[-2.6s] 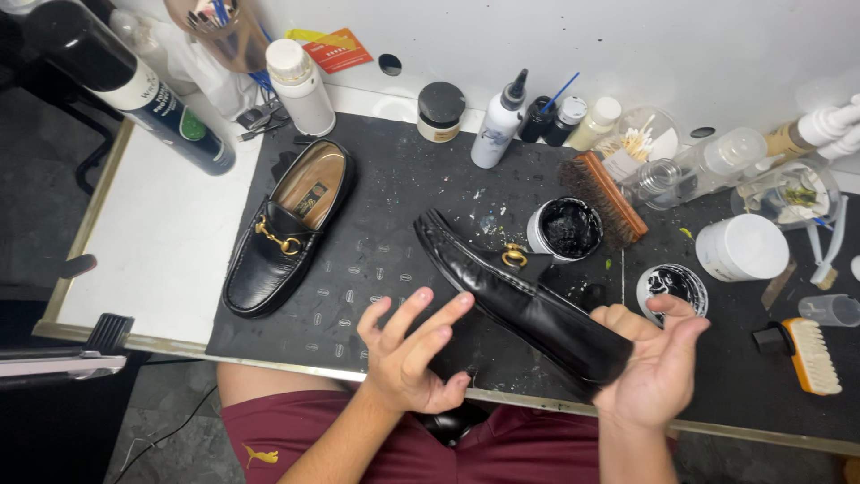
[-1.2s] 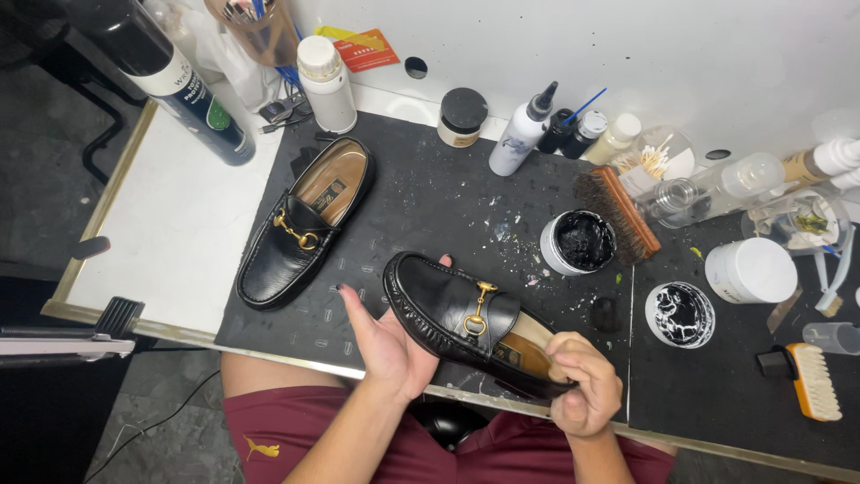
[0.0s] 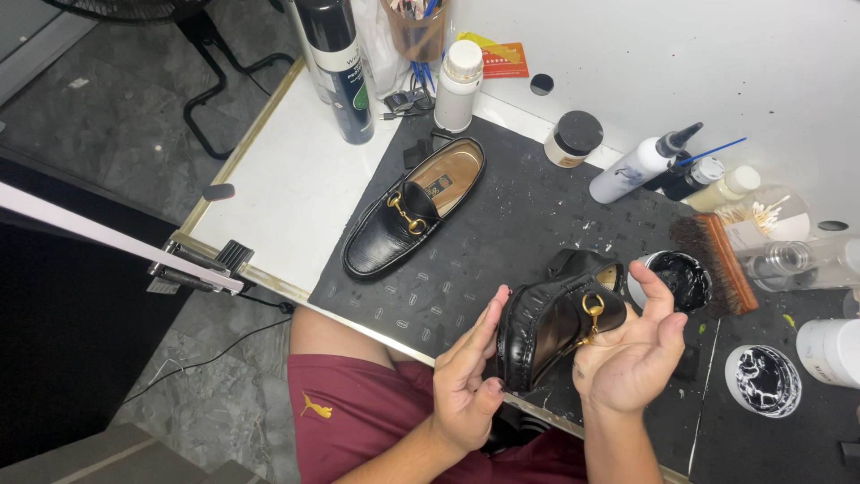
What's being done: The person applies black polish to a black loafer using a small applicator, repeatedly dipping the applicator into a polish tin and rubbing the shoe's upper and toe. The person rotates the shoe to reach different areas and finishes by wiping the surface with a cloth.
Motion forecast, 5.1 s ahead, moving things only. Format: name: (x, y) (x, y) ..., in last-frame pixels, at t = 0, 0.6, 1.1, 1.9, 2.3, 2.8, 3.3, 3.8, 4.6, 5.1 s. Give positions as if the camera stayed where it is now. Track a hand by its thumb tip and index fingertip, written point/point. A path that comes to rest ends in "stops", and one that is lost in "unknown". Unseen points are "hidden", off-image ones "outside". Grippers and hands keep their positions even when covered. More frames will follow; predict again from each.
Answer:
black leather loafer with gold horsebit: (556, 317) (565, 329) (559, 352) (598, 360) (594, 357) (596, 362) (599, 372) (591, 380) (605, 391) (603, 383)
left hand: (492, 381)/(493, 299) (502, 341)/(506, 306) (506, 357)/(532, 333) (574, 471)/(595, 446) (577, 462)/(603, 439) (580, 448)/(583, 394) (567, 419)/(582, 372) (561, 386)/(564, 330) (562, 375)/(569, 315) (580, 414)/(588, 351)
right hand: (689, 313)/(634, 273) (693, 335)/(644, 294) (681, 352)/(626, 308) (721, 349)/(657, 329) (716, 347)/(653, 328) (720, 351)/(654, 333) (722, 360)/(656, 343) (714, 364)/(646, 345) (711, 348)/(650, 336) (722, 358)/(656, 335)

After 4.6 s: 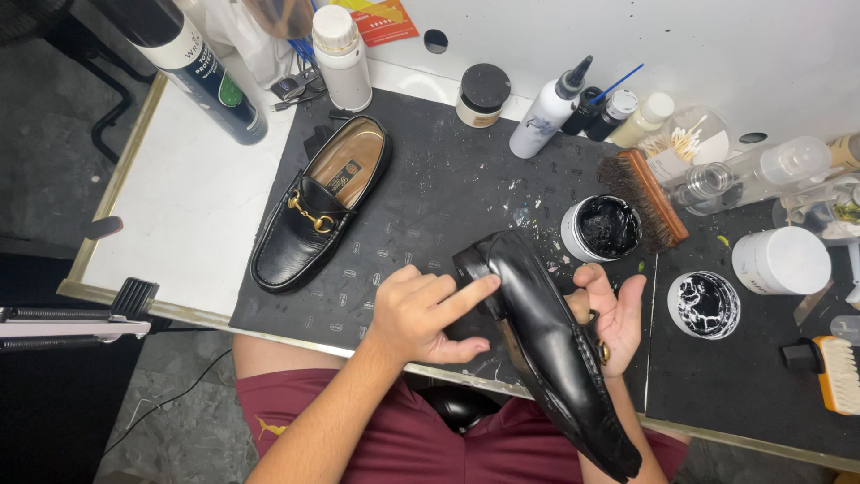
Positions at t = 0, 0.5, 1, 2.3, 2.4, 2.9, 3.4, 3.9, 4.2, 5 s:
black leather loafer with gold horsebit: (548, 343) (548, 334) (547, 330) (503, 334) (499, 328) (500, 329) (507, 328) (502, 337) stops
left hand: (495, 339)/(492, 278) (512, 378)/(515, 311) (581, 455)/(504, 299) (454, 229)/(448, 176) (459, 230)/(448, 175) (471, 239)/(450, 173) (477, 245)/(453, 173) (491, 248)/(459, 175) stops
right hand: (644, 278)/(581, 280) (657, 286)/(589, 277) (668, 301)/(602, 289) (579, 302)/(546, 287) (573, 310)/(546, 291) (545, 310)/(545, 268) (527, 314)/(520, 265) (517, 370)/(505, 326) (519, 386)/(507, 349) (564, 380)/(533, 377)

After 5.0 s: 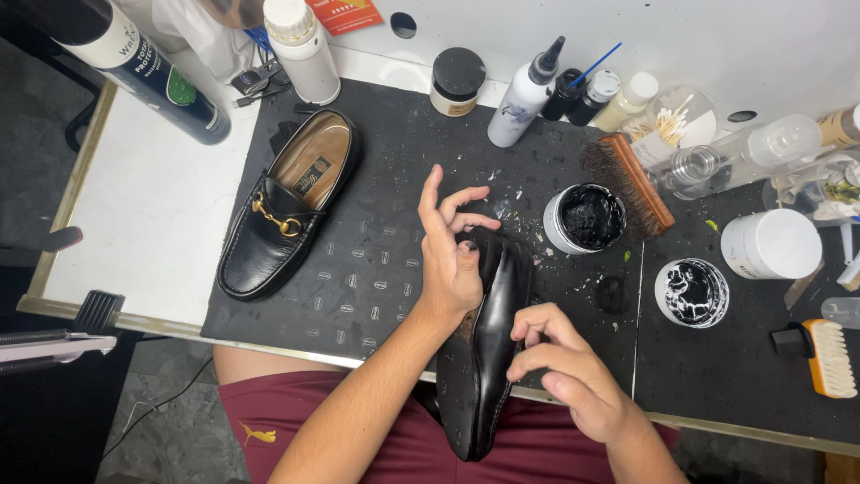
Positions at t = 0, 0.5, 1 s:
left hand: (467, 247)/(432, 168) (455, 242)/(424, 167) (418, 221)/(416, 164)
right hand: (546, 382)/(514, 378) (566, 395)/(544, 364) (563, 322)/(542, 287)

